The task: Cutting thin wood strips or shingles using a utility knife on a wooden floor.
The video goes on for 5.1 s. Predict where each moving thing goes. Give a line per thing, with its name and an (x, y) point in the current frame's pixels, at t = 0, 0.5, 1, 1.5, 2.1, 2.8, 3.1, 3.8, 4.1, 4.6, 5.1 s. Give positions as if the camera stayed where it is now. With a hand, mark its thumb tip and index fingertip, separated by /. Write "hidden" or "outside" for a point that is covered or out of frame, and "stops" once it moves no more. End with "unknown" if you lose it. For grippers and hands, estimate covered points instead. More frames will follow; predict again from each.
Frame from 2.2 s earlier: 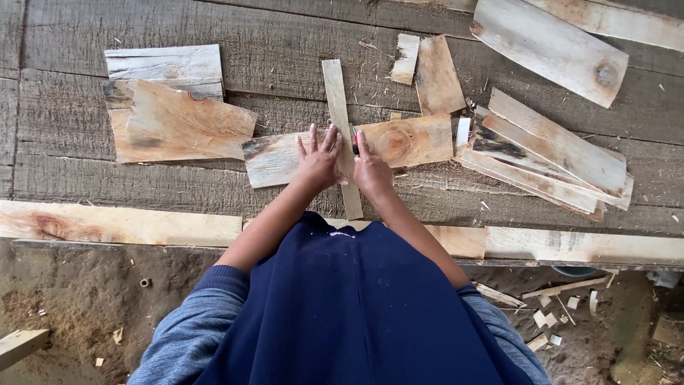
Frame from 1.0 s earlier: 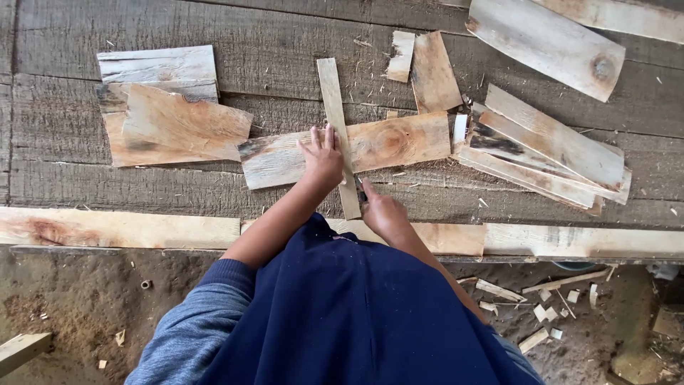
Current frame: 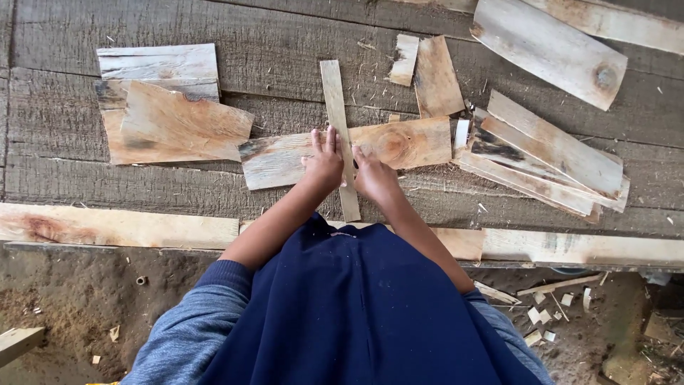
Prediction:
red utility knife: (355, 163) (356, 157) (357, 151) (352, 155) (370, 197) (360, 149) (357, 157) (364, 196) (362, 155) (352, 148) (350, 149)
right hand: (360, 174)/(353, 148) (371, 212)/(360, 186) (359, 166)/(358, 135) (355, 166)/(351, 142) (371, 209)/(365, 189) (357, 162)/(355, 133) (356, 168)/(354, 143) (368, 207)/(362, 186) (363, 166)/(361, 136) (358, 160)/(355, 131) (356, 161)/(353, 132)

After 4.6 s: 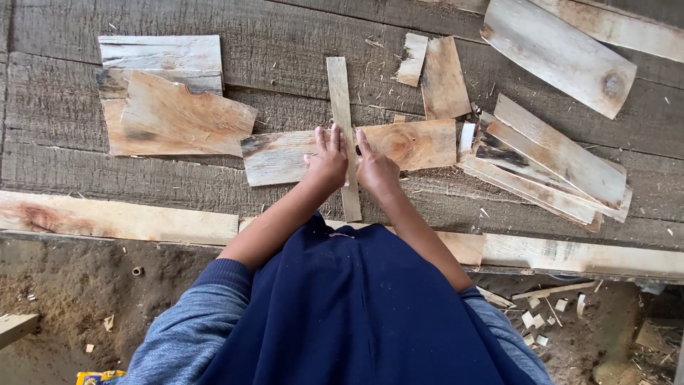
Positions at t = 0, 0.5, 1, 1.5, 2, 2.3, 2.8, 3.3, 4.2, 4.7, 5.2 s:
red utility knife: (358, 149) (354, 150) (357, 189) (389, 217) (407, 233) stops
narrow wooden guide strip: (344, 136) (341, 136) (342, 144) (359, 156) (369, 158) (383, 160) (484, 142) stops
thin wood sheet with orange knot: (353, 150) (353, 150) (353, 150) (353, 150) (353, 150) (363, 149) (363, 150) (350, 143) (378, 149) (384, 148) (358, 147)
left hand: (339, 183)/(340, 136) (335, 182)/(340, 136) (341, 184)/(340, 134) (341, 183)/(340, 136) (347, 179)/(341, 134) (350, 181)/(343, 133) (338, 143)/(332, 137) (330, 137)/(328, 134) (361, 125)/(342, 134) (362, 126)/(345, 134) (355, 119)/(333, 125)
right hand: (361, 160)/(359, 130) (359, 161)/(357, 132) (370, 196)/(362, 166) (385, 212)/(374, 185) (411, 164)/(408, 167) (405, 163)/(411, 162) (393, 169)/(404, 171) (410, 167)/(417, 164) (394, 152)/(403, 144) (384, 155)/(398, 146) (367, 171)/(356, 199)

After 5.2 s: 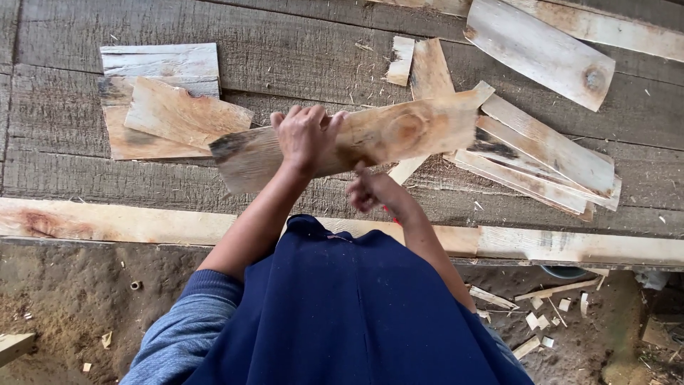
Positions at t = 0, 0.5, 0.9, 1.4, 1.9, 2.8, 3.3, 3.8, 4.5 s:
thin wood sheet with orange knot: (347, 141) (359, 167) (360, 170) (360, 172) (357, 138) (351, 149) (369, 144) (386, 122) (349, 130)
left hand: (344, 115)/(322, 122) (353, 132)/(336, 143) (350, 133)/(336, 149) (350, 131)/(343, 151) (324, 102)/(325, 129) (333, 104)/(333, 133) (352, 142)/(347, 137) (344, 147)/(361, 126) (351, 182)/(351, 187)
right hand: (357, 165)/(347, 194) (363, 126)/(373, 142) (361, 126)/(373, 149) (363, 125)/(374, 150) (394, 144)/(400, 151) (386, 136)/(360, 131) (390, 145)/(399, 135) (415, 124)/(405, 119) (393, 145)/(397, 144)

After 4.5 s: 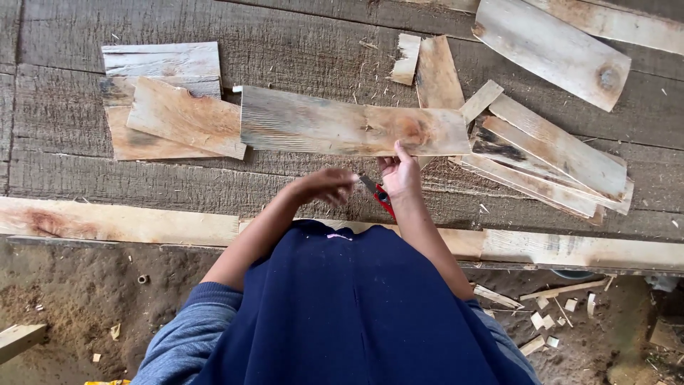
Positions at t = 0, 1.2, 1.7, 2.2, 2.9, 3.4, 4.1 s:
red utility knife: (384, 198) (360, 180) (335, 155) (335, 156) (346, 186) (350, 212) (346, 205)
thin wood sheet with orange knot: (355, 127) (338, 135) (328, 137) (329, 137) (330, 134) (334, 136) (355, 137)
left hand: (356, 180)/(355, 186) (327, 146)/(319, 145) (329, 143)/(330, 158) (337, 150)/(332, 155) (339, 137)/(331, 148) (341, 141)/(330, 147) (329, 156)/(324, 116)
right hand: (399, 144)/(404, 142) (359, 159)/(367, 157) (331, 135)/(342, 129) (330, 145)/(341, 135) (335, 168)/(346, 161) (339, 189)/(345, 181) (323, 181)/(335, 174)

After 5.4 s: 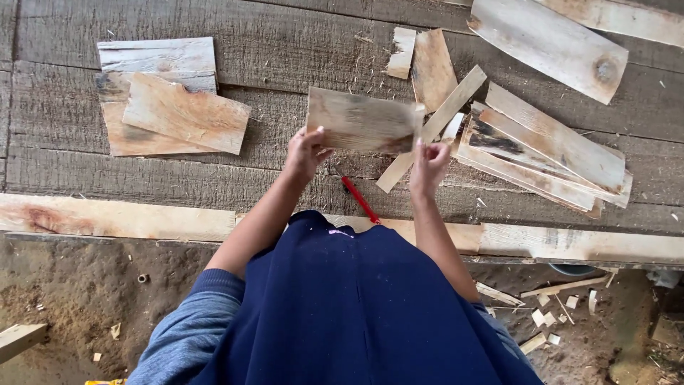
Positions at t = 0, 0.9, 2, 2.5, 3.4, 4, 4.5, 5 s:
red utility knife: (358, 197) (358, 197) (358, 197) (353, 173) (405, 158) (443, 141) (479, 117) (374, 157)
narrow wooden guide strip: (433, 127) (433, 127) (433, 127) (433, 127) (427, 120) (486, 107) stops
thin wood sheet with orange knot: (361, 122) (326, 131) (231, 104) (211, 114) (190, 121) stops
pale wood sheet with blackened end: (511, 150) (511, 150) (511, 150) (511, 150) (511, 150) (503, 144) (563, 123) (430, 134)
left hand: (322, 129)/(319, 124) (304, 131)/(302, 134) (226, 115)/(217, 121) (280, 139)/(263, 123) (370, 178)/(372, 168) (406, 169)/(410, 164) (424, 166)/(428, 157) (369, 147)/(372, 144)
right hand: (417, 140)/(425, 146) (391, 130)/(397, 135) (313, 124)/(321, 111) (353, 178)/(360, 162) (402, 171)/(412, 162) (430, 144)/(441, 134) (462, 117)/(469, 114) (381, 155)/(387, 138)

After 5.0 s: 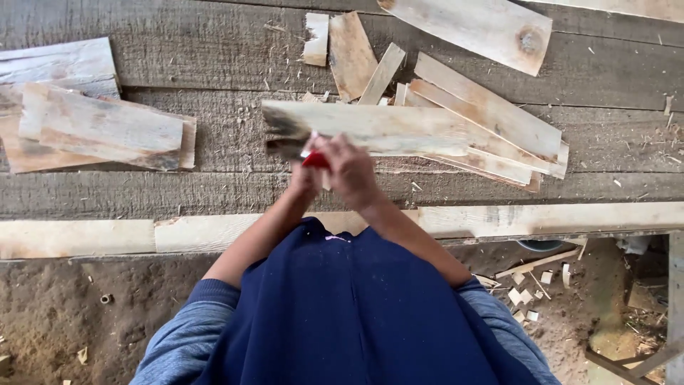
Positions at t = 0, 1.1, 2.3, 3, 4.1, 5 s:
red utility knife: (314, 157) (364, 161) (294, 194) (338, 163) (309, 138) (310, 188)
narrow wooden guide strip: (377, 83) (337, 119) (248, 141) (251, 146) (250, 143) (251, 140)
pale wood sheet with blackened end: (366, 129) (255, 129) (293, 139) (292, 139) (297, 143) (297, 143)
left hand: (323, 145)/(327, 142) (214, 146)/(225, 147) (291, 155)/(290, 129) (293, 165)/(289, 129) (296, 171)/(292, 130) (293, 172)/(294, 132)
right hand: (336, 153)/(339, 135) (354, 162)/(379, 142) (299, 197)/(309, 158) (329, 168)/(338, 160) (305, 139)/(317, 136) (298, 173)/(317, 165)

